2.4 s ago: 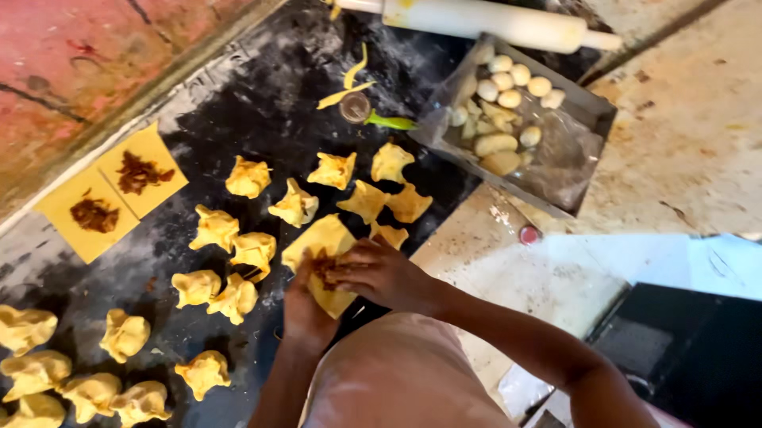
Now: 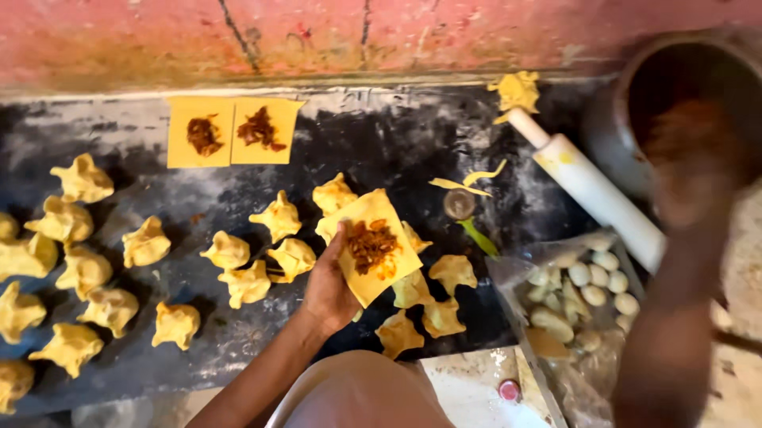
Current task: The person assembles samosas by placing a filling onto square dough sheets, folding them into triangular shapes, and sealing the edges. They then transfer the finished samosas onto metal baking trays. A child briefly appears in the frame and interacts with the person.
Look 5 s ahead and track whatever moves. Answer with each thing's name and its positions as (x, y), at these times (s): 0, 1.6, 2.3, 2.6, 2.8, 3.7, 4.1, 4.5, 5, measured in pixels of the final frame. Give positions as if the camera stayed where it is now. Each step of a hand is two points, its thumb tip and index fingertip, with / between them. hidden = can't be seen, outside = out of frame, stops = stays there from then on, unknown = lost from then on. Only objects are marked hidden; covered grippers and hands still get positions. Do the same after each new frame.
yellow dough square with filling: (371, 246) (432, 312) (424, 321) (384, 367) (340, 376) (175, 408) (176, 376) (169, 374) (181, 364)
small peeled boiled egg: (596, 340) (596, 340) (583, 329) (404, 373) (343, 383) hidden hidden hidden hidden
left hand: (341, 226)/(378, 221) (402, 283)/(431, 277) (409, 303)/(428, 299) (368, 325)/(387, 319) (330, 340)/(347, 331) (184, 389)/(197, 351) (163, 375)/(172, 342) (160, 386)/(182, 341) (172, 389)/(191, 338)
right hand: (675, 139)/(667, 127) outside/(757, 206) (571, 331)/(578, 314) (395, 377)/(399, 354) (343, 386)/(343, 360) outside/(166, 400) (195, 427)/(165, 415) (169, 398)/(174, 340) (206, 378)/(215, 345)

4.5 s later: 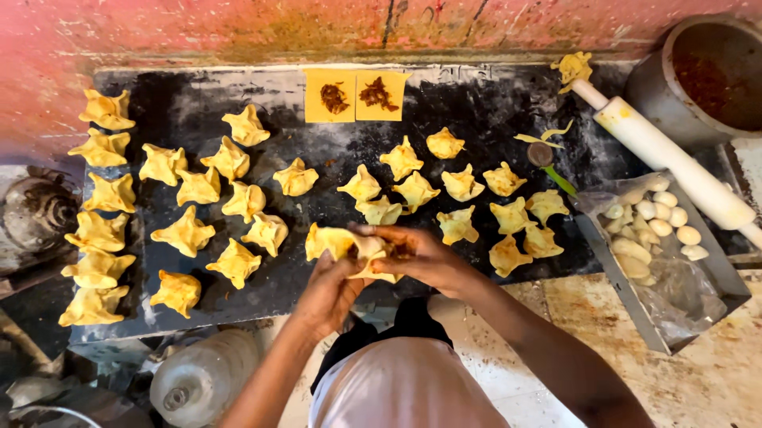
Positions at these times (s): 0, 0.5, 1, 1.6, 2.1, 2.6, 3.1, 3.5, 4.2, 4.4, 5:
yellow dough square with filling: (363, 253) (372, 246) (370, 259) (355, 249) (355, 245) (358, 241) (370, 243) (358, 223) (350, 222) (361, 221) (374, 179)
left hand: (359, 261)/(364, 233) (378, 255)/(376, 227) (375, 257)/(381, 240) (357, 247)/(362, 222) (360, 250)/(353, 218) (359, 246)/(359, 224) (365, 250)/(369, 222) (359, 236)/(351, 210) (356, 225)/(345, 205) (362, 227)/(358, 208) (298, 203)/(265, 195)
right hand: (374, 265)/(366, 226) (393, 257)/(386, 240) (379, 250)/(369, 233) (359, 295)/(352, 272) (375, 253)/(375, 226) (381, 253)/(380, 237) (398, 266)/(378, 252) (370, 270)/(374, 241) (366, 258)/(370, 228) (381, 244)/(378, 229) (375, 185)/(376, 174)

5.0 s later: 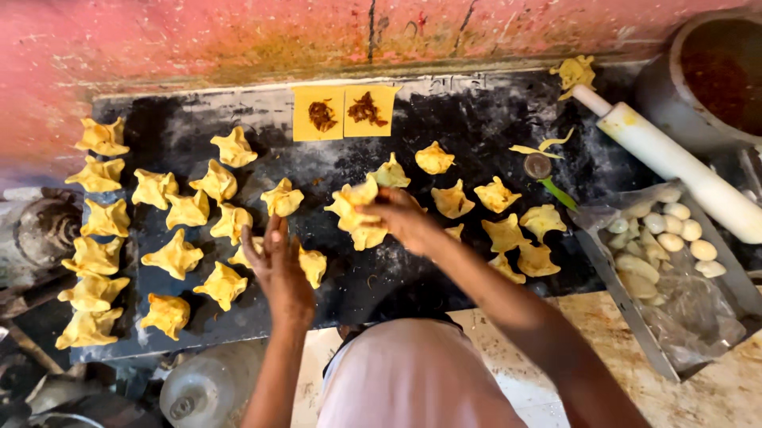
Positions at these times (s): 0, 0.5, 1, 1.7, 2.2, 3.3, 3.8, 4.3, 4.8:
yellow dough square with filling: (355, 204) (317, 190) stops
yellow dough square with filling: (369, 111) (369, 111) (369, 111) (368, 108) (373, 104) (463, 166) (477, 135) (472, 135) (468, 138)
green-handled wheel cutter: (547, 180) (547, 180) (547, 180) (547, 180) (547, 180) (542, 182) (510, 109) (489, 105) (532, 171)
left hand: (273, 234)/(244, 225) (266, 233)/(245, 219) (320, 187)/(317, 180) (349, 125)/(348, 133) (355, 115)/(357, 105) (449, 155)/(453, 154) (470, 133)/(469, 129) (465, 136)/(462, 133) (461, 139)/(459, 137)
right hand: (357, 210)/(362, 196) (318, 196)/(323, 168) (459, 207)/(456, 196) (392, 105)/(395, 103) (390, 98)/(394, 86) (553, 198)/(552, 173) (518, 116)/(521, 98) (499, 115)/(502, 95) (544, 180)/(546, 158)

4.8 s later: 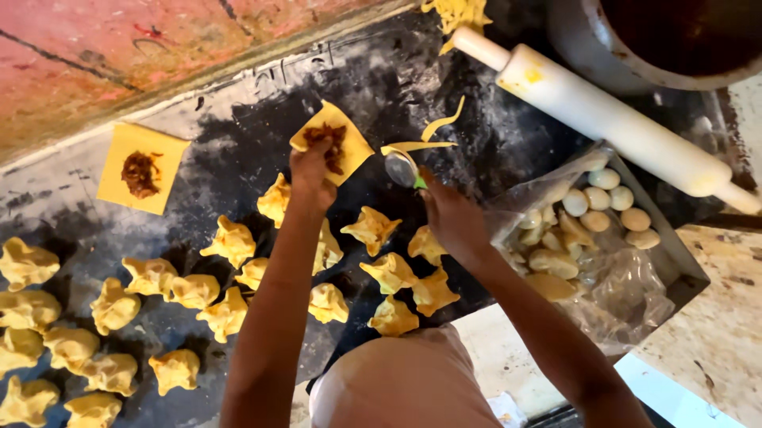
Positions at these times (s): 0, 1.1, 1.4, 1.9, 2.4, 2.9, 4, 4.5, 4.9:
yellow dough square with filling: (331, 141) (324, 152) (326, 155) (320, 157) (326, 153) (335, 180) (362, 316) (319, 327) (368, 311)
green-handled wheel cutter: (414, 177) (440, 175) stops
small peeled boiled egg: hidden hidden hidden hidden hidden hidden hidden (618, 241) (539, 278)
left hand: (328, 137)/(326, 133) (313, 146)/(324, 141) (309, 152)/(323, 149) (300, 152)/(314, 151) (314, 149)/(311, 144) (299, 184)/(299, 165) (299, 307)/(333, 248) (273, 312)/(311, 250) (326, 284)/(351, 261)
right hand: (425, 195)/(424, 164) (350, 179)/(337, 167) (352, 159)/(334, 154) (345, 169)/(331, 162) (354, 139)/(357, 128) (363, 168)/(365, 150) (509, 245)/(541, 198) (624, 251)/(639, 232) (604, 235)/(626, 229)

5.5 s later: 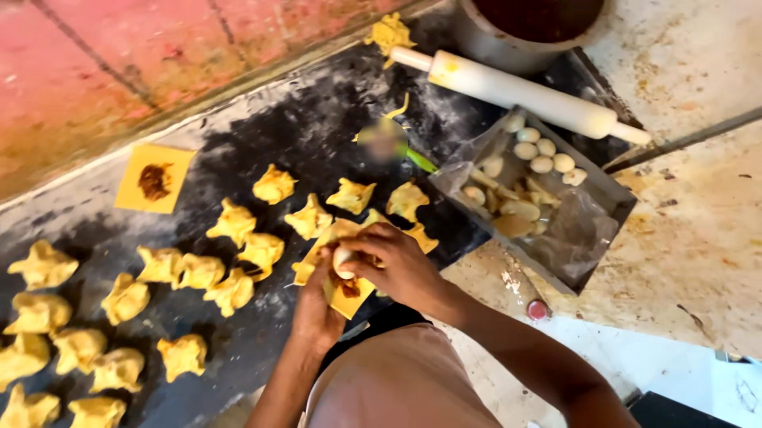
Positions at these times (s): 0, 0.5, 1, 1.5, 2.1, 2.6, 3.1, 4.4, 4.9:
yellow dough square with filling: (345, 271) (313, 318) (254, 344) (259, 340) (278, 313) (300, 300) (292, 304) (259, 295) (244, 283)
small peeled boiled egg: (344, 262) (307, 321) hidden hidden hidden hidden hidden hidden hidden
left hand: (324, 250)/(343, 244) (310, 333)/(308, 302) (234, 347)/(248, 323) (236, 356)/(252, 337) (267, 339)/(271, 301) (298, 317)/(306, 282) (272, 304)/(281, 273) (246, 316)/(242, 283) (229, 308)/(218, 274)
right hand: (341, 269)/(342, 246) (303, 294)/(301, 281) (248, 414)/(233, 378) (243, 367)/(236, 349) (283, 333)/(290, 308) (286, 284)/(290, 271) (290, 334)/(279, 301) (280, 311)/(275, 302) (260, 314)/(235, 309)

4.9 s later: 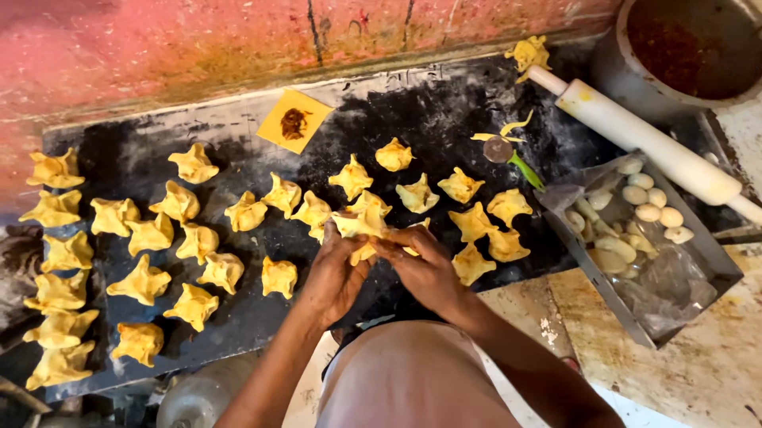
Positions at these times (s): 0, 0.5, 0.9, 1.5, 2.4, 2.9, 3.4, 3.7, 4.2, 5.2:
yellow dough square with filling: (361, 227) (337, 207) (327, 216) (288, 196) (233, 184) stops
yellow dough square with filling: (294, 121) (294, 121) (294, 121) (294, 121) (298, 124) (308, 132) (370, 156) (438, 163) (443, 137) (468, 130)
green-handled wheel cutter: (511, 159) (511, 159) (511, 159) (511, 159) (511, 159) (511, 159) (511, 159) (516, 159) (473, 95) (552, 124)
left hand: (360, 238)/(351, 209) (341, 214)/(330, 189) (323, 217)/(311, 188) (265, 198)/(271, 173) (273, 129)/(261, 114) (289, 135)/(280, 125) (305, 135)/(367, 122) (388, 129)/(434, 135) (436, 130)/(438, 127) (438, 122)/(457, 118)
right hand: (383, 253)/(372, 239) (359, 244)/(358, 217) (353, 223)/(339, 195) (320, 208)/(323, 164) (329, 111)/(336, 104) (323, 119)/(328, 103) (411, 154)/(415, 143) (526, 174)/(531, 148) (480, 105)/(480, 85) (533, 142)/(542, 116)

